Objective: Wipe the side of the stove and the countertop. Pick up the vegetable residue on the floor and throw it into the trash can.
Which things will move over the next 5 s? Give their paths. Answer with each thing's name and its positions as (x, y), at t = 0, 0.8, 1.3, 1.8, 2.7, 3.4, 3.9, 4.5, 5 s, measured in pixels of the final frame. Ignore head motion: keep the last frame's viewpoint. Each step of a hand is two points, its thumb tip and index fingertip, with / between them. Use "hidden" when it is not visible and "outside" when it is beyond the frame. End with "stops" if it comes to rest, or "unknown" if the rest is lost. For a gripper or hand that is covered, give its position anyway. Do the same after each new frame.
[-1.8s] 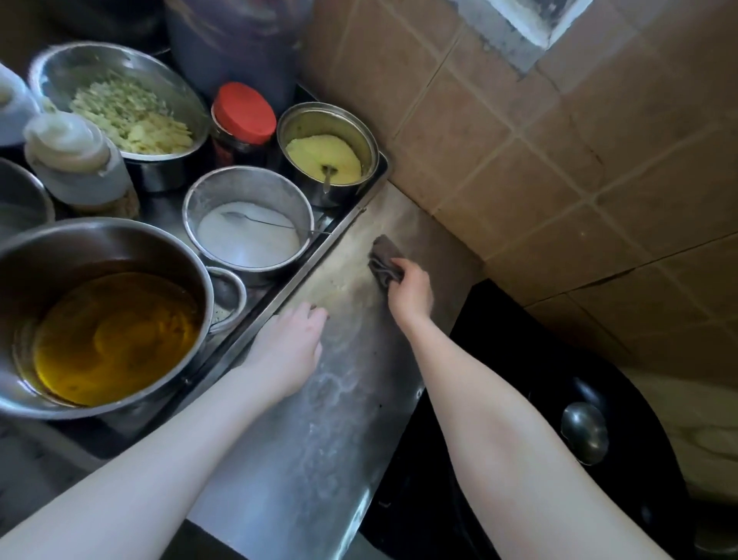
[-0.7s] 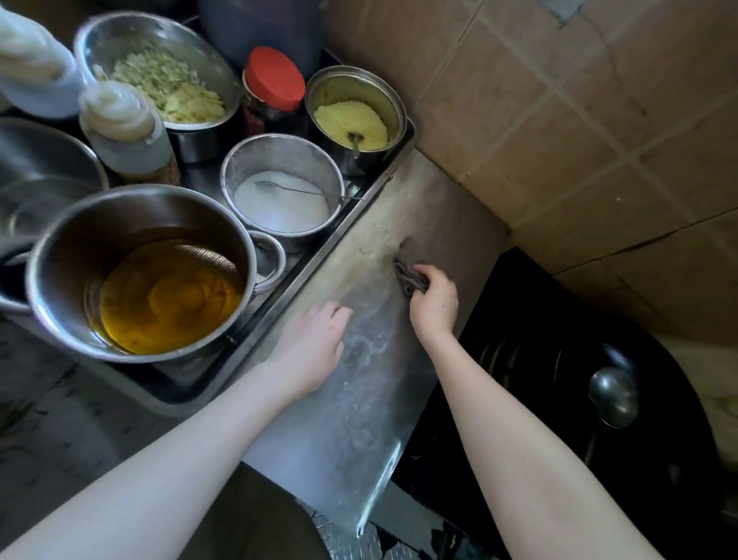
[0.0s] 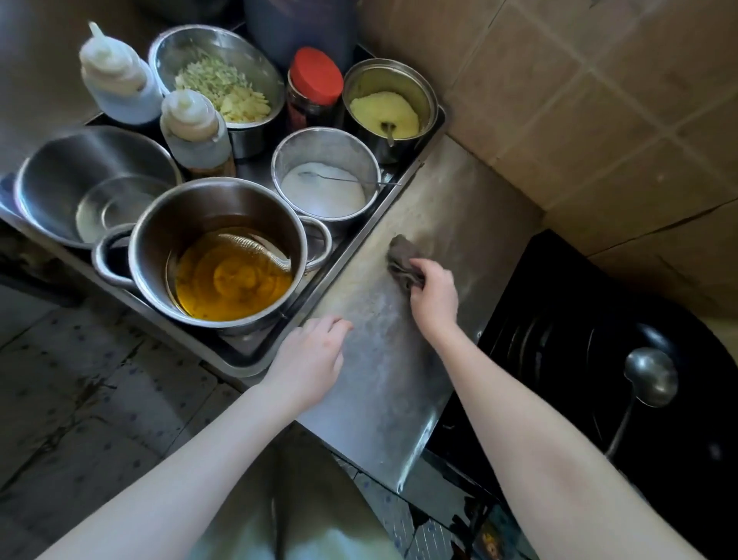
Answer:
dark gray cloth: (404, 262) (353, 309) (389, 325) (411, 339) (338, 325) (344, 371) (333, 362) (333, 362) hidden
left hand: (341, 342)/(353, 317) (324, 366)/(336, 337) (313, 375)/(326, 345) (307, 402)/(324, 374) (266, 410)/(284, 381) (329, 429)/(355, 407) (429, 491)/(453, 470) outside outside
right hand: (420, 285)/(410, 261) (362, 342)/(348, 321) (407, 354)/(398, 328) (418, 368)/(415, 335) (335, 356)/(323, 327) (352, 438)/(344, 395) (458, 552)/(470, 511) outside outside

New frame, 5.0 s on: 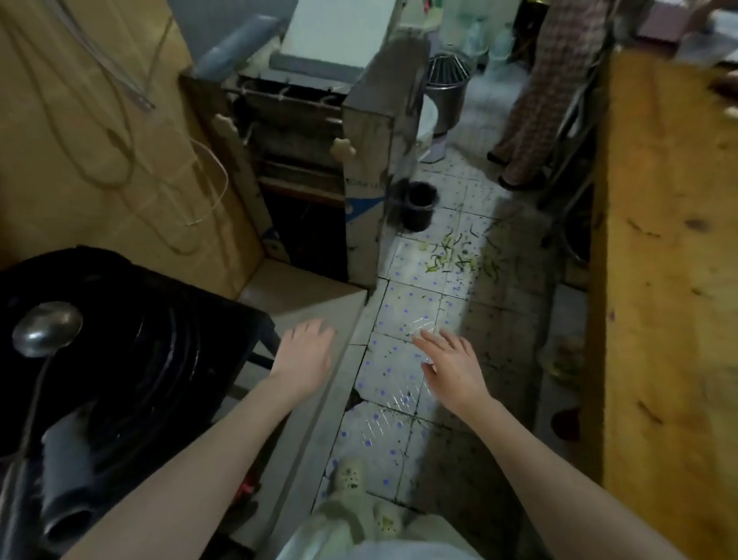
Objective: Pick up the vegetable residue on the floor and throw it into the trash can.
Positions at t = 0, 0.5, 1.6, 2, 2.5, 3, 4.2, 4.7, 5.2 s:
left hand: (323, 348)/(333, 324) (387, 289)/(397, 277) (457, 191)/(462, 188) (460, 155)/(465, 152) (458, 153)/(461, 150) (446, 193)/(449, 191) (428, 246)/(428, 240) (427, 248)/(435, 242) (433, 253)/(440, 245)
right hand: (424, 361)/(412, 335) (463, 331)/(467, 304) (523, 208)/(517, 196) (519, 162)/(513, 156) (516, 168)/(511, 162) (490, 199)/(485, 195) (466, 254)/(462, 248) (468, 258)/(464, 252) (469, 263)/(465, 256)

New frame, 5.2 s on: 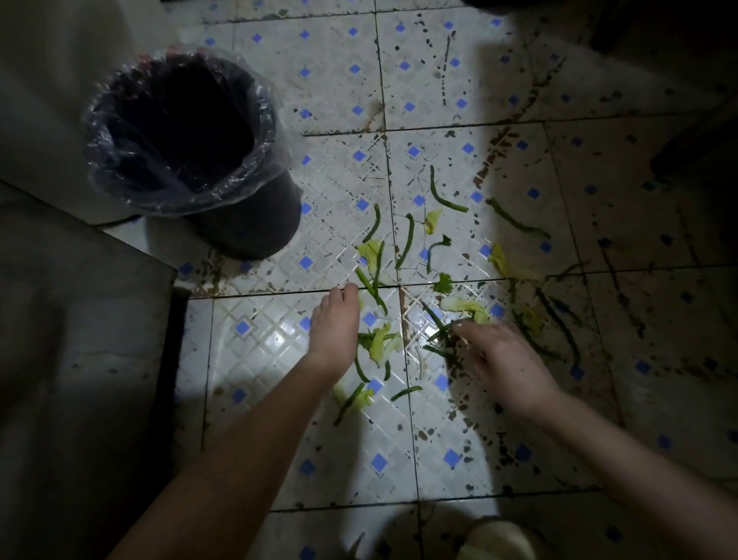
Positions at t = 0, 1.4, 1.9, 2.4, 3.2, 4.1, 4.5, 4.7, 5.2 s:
ruffled lettuce scrap with green beans: (378, 342) (326, 345) (286, 372) (283, 376) (269, 380) (261, 382) (266, 380) (267, 365) (241, 247)
long lettuce scrap with green beans: (352, 398) (352, 398) (343, 394) (332, 398) (333, 382) (327, 405) (338, 406) (348, 369) (348, 262)
left hand: (337, 327)/(353, 289) (314, 346)/(307, 351) (271, 383)/(267, 390) (264, 384)/(261, 403) (257, 393)/(253, 400) (246, 397)/(238, 407) (249, 395)/(246, 408) (251, 380)/(249, 382) (225, 256)/(214, 262)
right hand: (474, 351)/(452, 322) (410, 356)/(389, 344) (344, 415)/(331, 337) (343, 418)/(320, 371) (352, 381)/(330, 362) (327, 416)/(296, 368) (339, 407)/(320, 392) (347, 369)/(333, 354) (344, 262)/(331, 237)

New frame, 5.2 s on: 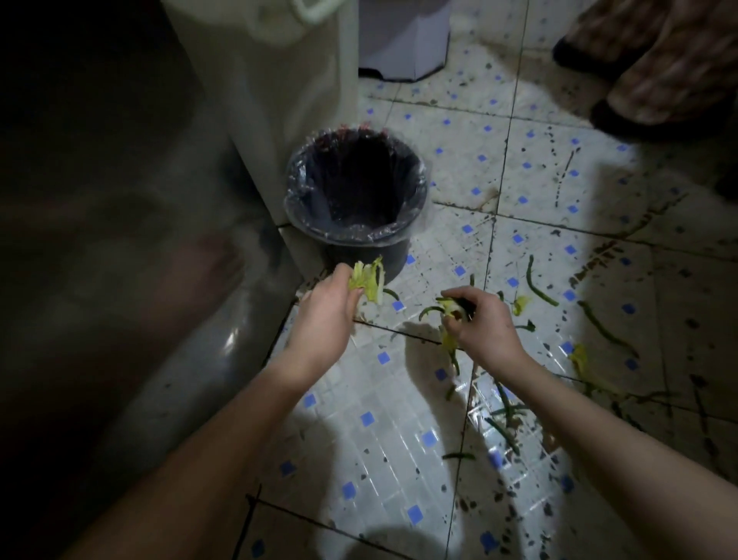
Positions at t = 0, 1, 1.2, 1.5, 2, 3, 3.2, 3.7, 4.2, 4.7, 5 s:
ruffled lettuce scrap with green beans: (368, 279) (363, 226) (363, 226) (363, 226) hidden hidden hidden hidden hidden hidden hidden
long lettuce scrap with green beans: (449, 319) (420, 180) (392, 169) (355, 219) hidden hidden hidden hidden hidden hidden hidden
bunch of dark green beans and leaf: (507, 418) (507, 418) (507, 418) (507, 418) (507, 418) (507, 418) (509, 412) (503, 413) (525, 411) (526, 423) (535, 426)
left hand: (361, 284)/(351, 286) (348, 179)/(338, 154) (338, 196)/(328, 176) (342, 214)/(337, 193) (403, 282)/(403, 264) (443, 378)/(456, 361) (435, 384)/(448, 365) (439, 382)/(447, 367) (461, 398)/(462, 373) (441, 393)/(461, 379) (453, 402)/(473, 393)
right hand: (444, 317)/(439, 293) (417, 184)/(416, 156) (388, 177)/(390, 145) (396, 209)/(395, 167) (474, 299)/(470, 266) (503, 426)/(505, 392) (493, 429)/(506, 380) (517, 430)/(500, 400) (541, 430)/(524, 399) (542, 435)/(525, 413) (540, 436)/(530, 418)

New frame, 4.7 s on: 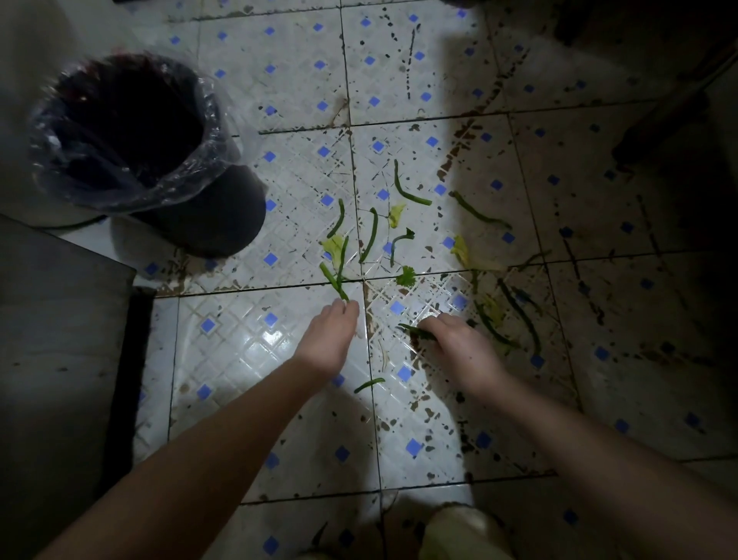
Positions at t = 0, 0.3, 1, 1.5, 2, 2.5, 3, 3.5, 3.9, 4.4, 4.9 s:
bunch of dark green beans and leaf: (417, 331) (426, 331) (439, 336) (435, 337) (433, 339) (423, 343) (419, 344) (410, 339) (407, 335) (412, 333) (378, 289)
bunch of short green bean pieces: hidden hidden hidden (364, 346) (361, 358) (373, 376) (361, 361) (353, 302) (352, 303) (343, 308) (280, 277)
left hand: (338, 333)/(355, 312) (351, 337)/(369, 321) (357, 351)/(381, 337) (357, 343)/(362, 332) (341, 363)/(353, 342) (365, 381)/(370, 371) (332, 372)/(348, 347) (328, 303)/(342, 274) (352, 304)/(347, 295) (312, 319)/(334, 297) (247, 315)/(263, 274)
right hand: (436, 336)/(419, 322) (435, 338)/(424, 324) (460, 341)/(437, 326) (455, 341)/(435, 328) (456, 346)/(432, 330) (444, 343)/(423, 330) (434, 345)/(415, 331) (424, 342)/(407, 327) (420, 336)/(405, 325) (428, 335)/(410, 319) (401, 292)/(381, 277)

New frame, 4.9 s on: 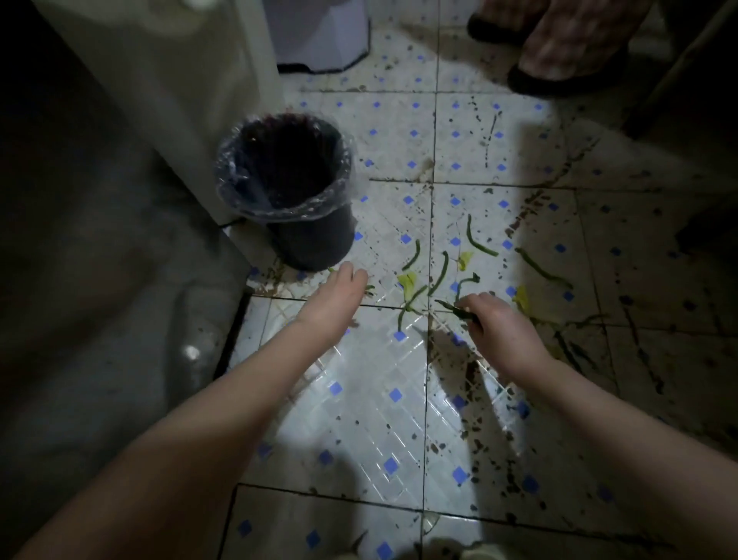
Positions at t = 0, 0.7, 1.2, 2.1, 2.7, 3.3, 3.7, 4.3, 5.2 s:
bunch of dark green beans and leaf: (458, 311) (410, 198) (340, 159) hidden hidden hidden hidden hidden hidden
bunch of short green bean pieces: (369, 290) (283, 150) (286, 192) (286, 192) (286, 192) (286, 192) (286, 192) (286, 192) hidden
left hand: (336, 317)/(356, 286) (246, 174)/(269, 145) (241, 180)/(254, 155) (265, 208)/(275, 178) (260, 223)/(264, 200) (270, 229)/(274, 204) (269, 233)/(269, 205) (270, 227)/(273, 200) (389, 268)/(399, 251)
right hand: (472, 319)/(455, 304) (423, 200)/(404, 188) (357, 163)/(340, 157) (343, 168)/(336, 158) (307, 164)/(313, 165) (321, 174)/(310, 172) (320, 166)/(307, 173) (312, 161)/(302, 158) (473, 266)/(458, 244)

